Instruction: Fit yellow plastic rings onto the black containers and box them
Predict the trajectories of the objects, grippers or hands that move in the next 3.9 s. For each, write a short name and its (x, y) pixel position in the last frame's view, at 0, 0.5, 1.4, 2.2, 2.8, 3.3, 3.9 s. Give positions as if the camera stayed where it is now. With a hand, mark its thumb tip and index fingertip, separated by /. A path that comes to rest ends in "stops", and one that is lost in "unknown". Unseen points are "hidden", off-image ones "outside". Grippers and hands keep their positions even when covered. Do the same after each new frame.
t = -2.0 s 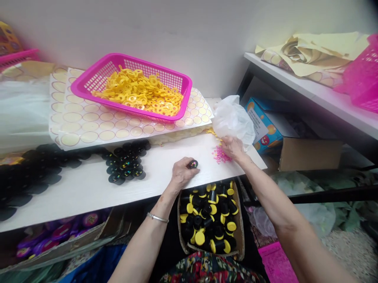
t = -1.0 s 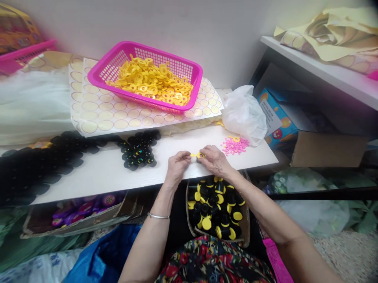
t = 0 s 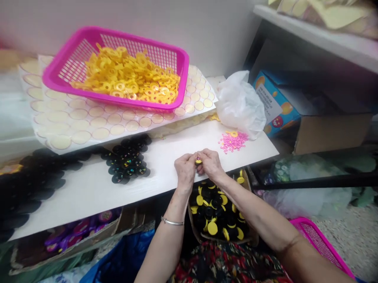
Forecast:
black cylindrical container: (198, 165) (197, 168) (200, 171) (199, 166) (202, 168) (204, 169) (205, 171)
yellow plastic ring with tab: (198, 161) (199, 164) (201, 166) (200, 160) (203, 163) (205, 163) (207, 167)
left hand: (198, 153)/(198, 159) (206, 170)/(200, 165) (200, 159)/(200, 167) (198, 156)/(199, 164) (202, 159)/(202, 166) (203, 159)/(203, 164) (211, 178)/(207, 162)
right hand: (196, 152)/(198, 158) (202, 157)/(203, 163) (200, 160)/(199, 161) (199, 163)/(198, 160) (200, 169)/(196, 162) (201, 168)/(198, 161) (205, 174)/(204, 165)

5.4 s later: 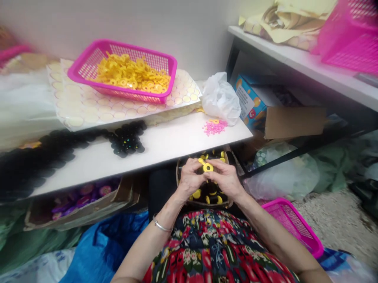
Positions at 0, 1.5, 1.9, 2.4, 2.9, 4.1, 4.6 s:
black cylindrical container: (206, 171) (182, 138) (182, 140) (197, 160) (204, 171) hidden hidden
yellow plastic ring with tab: (207, 167) (183, 136) (183, 138) (199, 158) (206, 170) hidden hidden
left hand: (211, 172)/(209, 168) (184, 131)/(181, 138) (190, 143)/(186, 138) (202, 168)/(203, 155) (209, 179)/(212, 167) (159, 132)/(160, 131) (141, 153)/(140, 154)
right hand: (206, 173)/(204, 162) (182, 130)/(182, 136) (186, 131)/(186, 138) (201, 145)/(198, 152) (208, 167)/(203, 163) (206, 156)/(210, 153) (212, 157)/(213, 154)

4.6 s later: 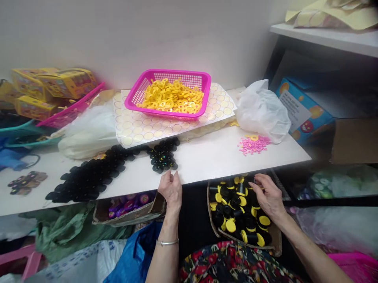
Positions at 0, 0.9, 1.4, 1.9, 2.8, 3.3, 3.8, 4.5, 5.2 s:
black cylindrical container: (174, 167) (212, 158) stops
yellow plastic ring with tab: (254, 138) (254, 138) (254, 138) (254, 138) (254, 138) (254, 138) (254, 138) (239, 150) (220, 164)
left hand: (176, 172)/(175, 172) (216, 160)/(211, 160) (216, 161)/(212, 159) (217, 161)/(213, 161) (214, 162)/(213, 163) (214, 163)/(213, 161) (214, 162)/(213, 162) (215, 162)/(212, 160) (215, 165)/(218, 167)
right hand: (252, 184)/(253, 179) (252, 153)/(250, 155) (253, 152)/(250, 155) (237, 157)/(235, 160) (213, 156)/(212, 160) (214, 156)/(213, 161) (213, 157)/(212, 160) (252, 137)/(251, 134) (217, 166)/(221, 165)

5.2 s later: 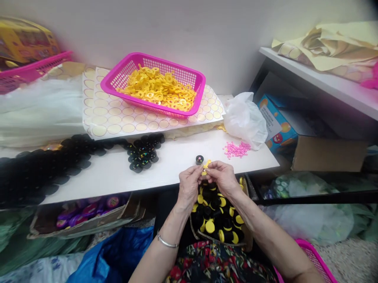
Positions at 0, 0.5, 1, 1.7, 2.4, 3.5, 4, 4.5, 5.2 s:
black cylindrical container: (200, 160) (200, 160) (200, 161) (200, 161) (210, 180) (233, 213) hidden hidden hidden
yellow plastic ring with tab: (206, 167) (200, 161) (200, 159) (200, 159) (210, 176) (233, 208) hidden hidden hidden
black cylindrical container: hidden hidden hidden hidden hidden hidden hidden (155, 153) (205, 162)
left hand: (204, 167)/(206, 169) (196, 156)/(196, 163) unknown
right hand: (206, 169)/(209, 167) (201, 166)/(200, 161) (199, 162)/(200, 161) (199, 152)/(202, 155) (227, 169)/(212, 172) (230, 215)/(225, 196) (233, 192)/(235, 183) (243, 158)/(241, 159) (226, 166)/(223, 167)

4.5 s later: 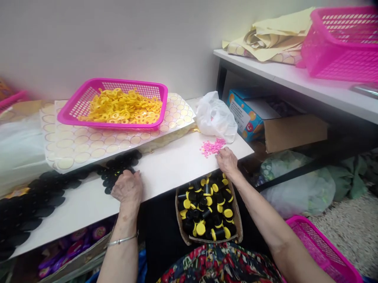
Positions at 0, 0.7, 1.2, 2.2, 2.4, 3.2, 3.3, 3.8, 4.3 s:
black cylindrical container: (131, 171) (182, 167) (190, 168) stops
yellow plastic ring with tab: hidden hidden hidden hidden hidden (189, 134) (187, 138) (194, 162) (194, 161)
left hand: (139, 172)/(131, 176) (186, 171)/(182, 165) (193, 172)/(190, 165) (193, 172)/(193, 168) (193, 171)/(192, 167) (191, 172)/(190, 167) stops
right hand: (219, 155)/(218, 156) (204, 166)/(202, 168) (204, 165)/(203, 167) (189, 168)/(188, 170) (192, 162)/(191, 162) (193, 135)/(191, 136) (192, 139)/(189, 140) (194, 158)/(196, 155) (195, 163)/(194, 162)

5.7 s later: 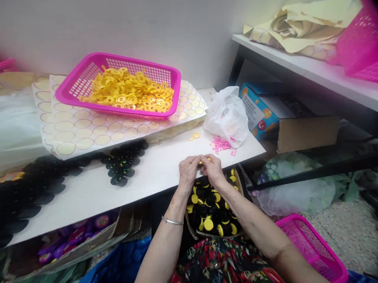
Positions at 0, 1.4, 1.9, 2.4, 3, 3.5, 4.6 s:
black cylindrical container: (201, 164) (220, 200) (232, 208) hidden hidden hidden hidden
yellow plastic ring with tab: (202, 160) (220, 196) (234, 204) hidden hidden hidden hidden
black cylindrical container: hidden hidden hidden hidden (121, 179) (146, 178) (190, 161)
left hand: (199, 157)/(201, 159) (222, 197)/(222, 194) (206, 208)/(209, 201) (134, 178)/(128, 177) (132, 175)/(124, 180) (150, 179)/(143, 173) (196, 166)/(192, 158)
right hand: (201, 155)/(202, 159) (218, 202)/(212, 184) (226, 207)/(227, 192) (222, 216)/(219, 205) (242, 154)/(239, 154) (233, 157)/(231, 160) (209, 155)/(207, 159)

